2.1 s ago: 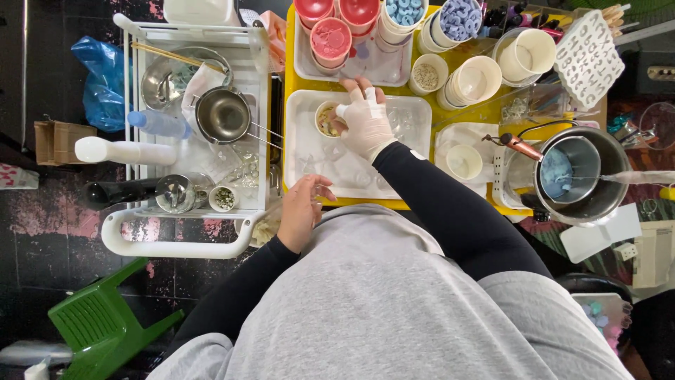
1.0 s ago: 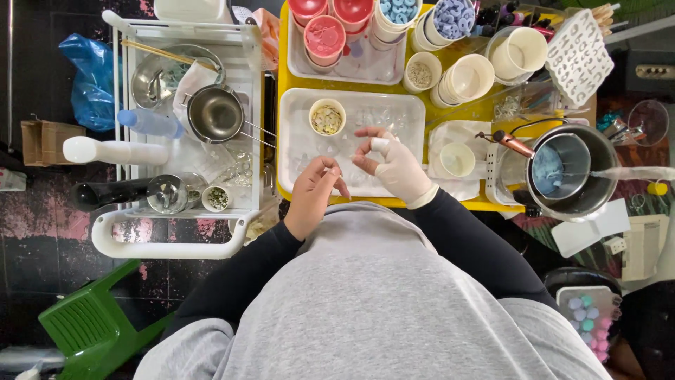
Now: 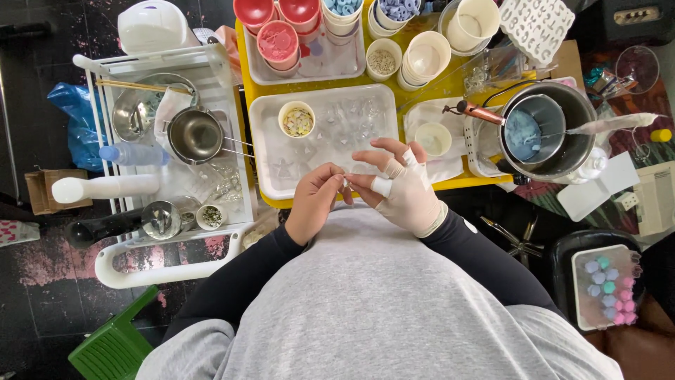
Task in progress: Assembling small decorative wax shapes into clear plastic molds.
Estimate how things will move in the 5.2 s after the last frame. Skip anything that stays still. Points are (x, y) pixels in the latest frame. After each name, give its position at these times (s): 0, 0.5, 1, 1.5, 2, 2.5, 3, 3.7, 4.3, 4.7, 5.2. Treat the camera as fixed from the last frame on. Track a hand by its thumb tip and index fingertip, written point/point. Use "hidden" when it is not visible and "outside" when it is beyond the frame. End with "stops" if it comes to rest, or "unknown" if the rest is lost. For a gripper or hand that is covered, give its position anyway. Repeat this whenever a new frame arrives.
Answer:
clear plastic mold: (344, 187) (338, 192) (342, 195) (338, 180) (339, 174) (346, 177) (353, 183) stops
small yellow-backed piece: (345, 180) (340, 180) (347, 183) (365, 185) (364, 186) (364, 187) hidden hidden hidden hidden hidden
left hand: (338, 176)/(346, 185) (339, 178)/(347, 186) (340, 185)/(342, 190) (328, 161)/(342, 169) (337, 149)/(354, 158) (333, 151)/(357, 164) (341, 154)/(370, 179) stops
right hand: (356, 189)/(347, 179) (353, 188)/(346, 180) (364, 191)/(361, 187) (371, 192)/(374, 187) (352, 206)/(352, 206) (370, 190)/(373, 190) (362, 190)/(361, 195) (361, 190)/(359, 196) (363, 196)/(358, 196) (365, 207)/(353, 195) (365, 206)/(350, 193)

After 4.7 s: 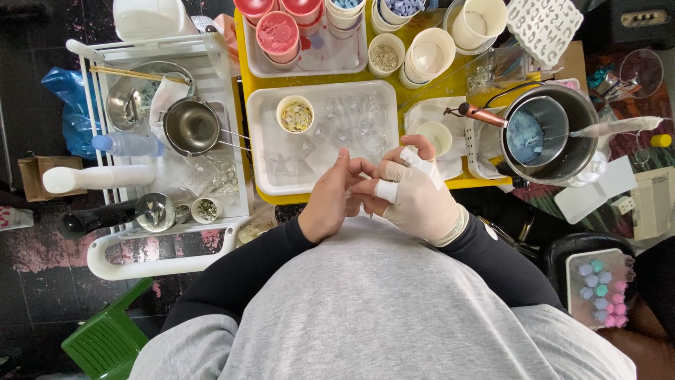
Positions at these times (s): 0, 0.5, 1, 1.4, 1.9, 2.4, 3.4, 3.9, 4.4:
clear plastic mold: (353, 182) (354, 182) (353, 182) (352, 181) (342, 181) (341, 178) (312, 159) hidden hidden
left hand: (341, 149)/(376, 178) (342, 150)/(378, 177) (344, 150)/(376, 177) (343, 151)/(377, 176) (330, 151)/(359, 162) (333, 156)/(355, 170) (284, 176)/(294, 153) (287, 177)/(301, 146) (305, 189)/(310, 147)
right hand: (368, 206)/(356, 194) (368, 205)/(353, 192) (365, 204)/(354, 193) (364, 202)/(357, 193) (364, 202)/(366, 197) (352, 206)/(344, 178) (322, 171)/(305, 150) (336, 174)/(314, 152) (394, 144)/(395, 131)

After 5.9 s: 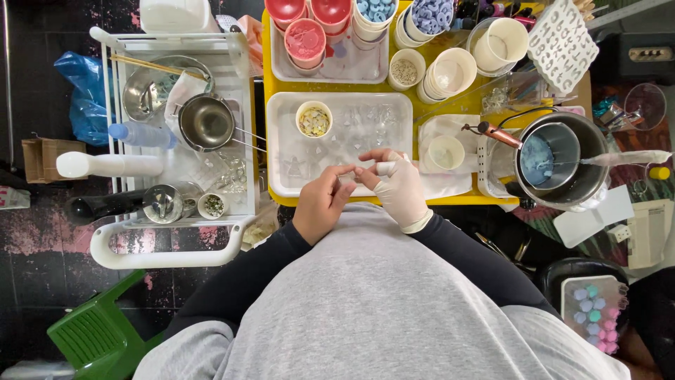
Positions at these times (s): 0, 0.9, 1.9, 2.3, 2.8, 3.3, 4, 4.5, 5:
clear plastic mold: (349, 175) (302, 194) (303, 192) (302, 191) (309, 188) (347, 211) (357, 217) stops
small yellow-backed piece: hidden hidden hidden hidden (330, 129) (362, 194) (365, 194) (366, 194) (371, 195)
left hand: (353, 184)/(349, 168) (294, 179)/(305, 191) (295, 177)/(305, 190) (295, 176)/(306, 190) (304, 167)/(303, 195) (355, 185)/(356, 203) (357, 197)/(355, 217) (360, 198)/(357, 217) (356, 191)/(359, 211)
right hand: (357, 174)/(360, 181) (327, 132)/(329, 124) (322, 136)/(319, 126) (318, 137)/(316, 128) (335, 134)/(338, 127) (372, 185)/(367, 194) (371, 199)/(372, 192) (372, 197)/(373, 193) (387, 199)/(380, 199)

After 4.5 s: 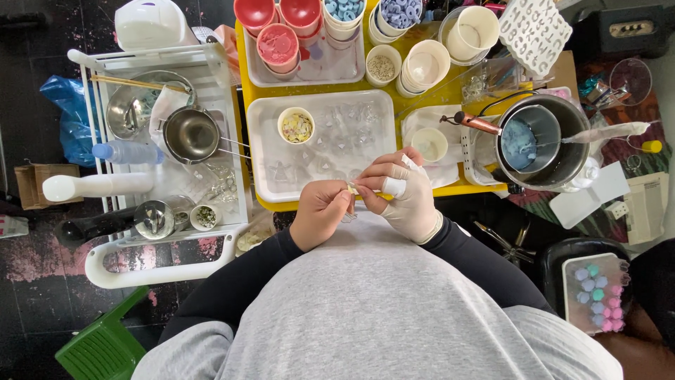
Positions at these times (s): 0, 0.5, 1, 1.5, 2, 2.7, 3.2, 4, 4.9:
clear plastic mold: (348, 212) (348, 210) (329, 189) (326, 186) (329, 187) (342, 191) (346, 200) (354, 199) (368, 184)
small yellow-backed piece: (352, 189) (358, 190) (376, 180) (367, 186) (359, 192) (347, 199) (350, 201) (352, 200) hidden
left hand: (347, 194)/(346, 213) (344, 187)/(347, 207) (330, 161)/(325, 180) (325, 153)/(322, 180) (315, 153)/(329, 184) (306, 166)/(343, 183) (314, 156)/(359, 196) (328, 159)/(369, 201) (356, 168)/(384, 171)
right hand: (358, 192)/(358, 187) (373, 193)/(366, 193) (385, 184)/(386, 183) (344, 214)/(343, 210) (364, 195)/(368, 194) (352, 204)/(356, 200) (370, 205)/(359, 204) (390, 216)/(366, 205) (377, 188)/(385, 183)

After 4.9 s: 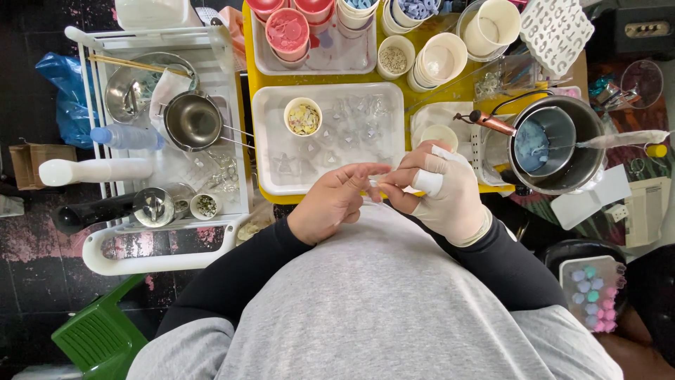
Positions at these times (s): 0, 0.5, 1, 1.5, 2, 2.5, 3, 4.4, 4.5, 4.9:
clear plastic mold: (372, 184) (368, 186) (366, 188) (363, 195) (362, 194) (361, 195) (357, 198) (352, 182) stops
left hand: (361, 167)/(388, 171) (367, 196)/(368, 170) (364, 205)/(365, 179) (359, 212)/(364, 184) (355, 209)/(362, 182) (353, 210)/(360, 185) (342, 202)/(352, 184) (347, 191)/(336, 181) stops
right hand: (382, 189)/(390, 185) (386, 187)/(396, 188) (376, 194)/(384, 188) (370, 199)/(375, 197) (369, 199)/(375, 202) (364, 209)/(371, 205) (370, 210)/(365, 203) (370, 189)/(381, 182) (367, 189)/(368, 184) (374, 197)/(363, 189)

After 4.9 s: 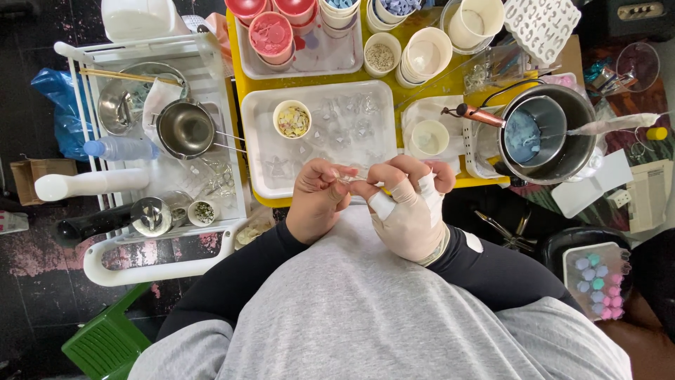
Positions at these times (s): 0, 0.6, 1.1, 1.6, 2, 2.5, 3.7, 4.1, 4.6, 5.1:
clear plastic mold: (347, 178) (348, 183) (349, 186) (352, 187) (353, 186) (357, 183) (358, 166) (372, 168) (394, 142) (384, 140)
left hand: (339, 186)/(331, 179) (344, 183)/(341, 176) (346, 189)/(342, 180) (347, 189)/(342, 180) (349, 190)/(346, 181) (345, 182)/(345, 173) (345, 156)/(360, 146) (355, 162)/(367, 154) (324, 169)/(333, 141) (306, 170)/(318, 140)
right hand: (368, 193)/(356, 185) (364, 195)/(355, 182) (366, 200)/(356, 189) (363, 206)/(359, 190) (366, 203)/(365, 190) (364, 201)/(373, 189) (358, 198)/(352, 189) (372, 179)/(386, 155) (392, 150)/(399, 135) (392, 150)/(384, 143)

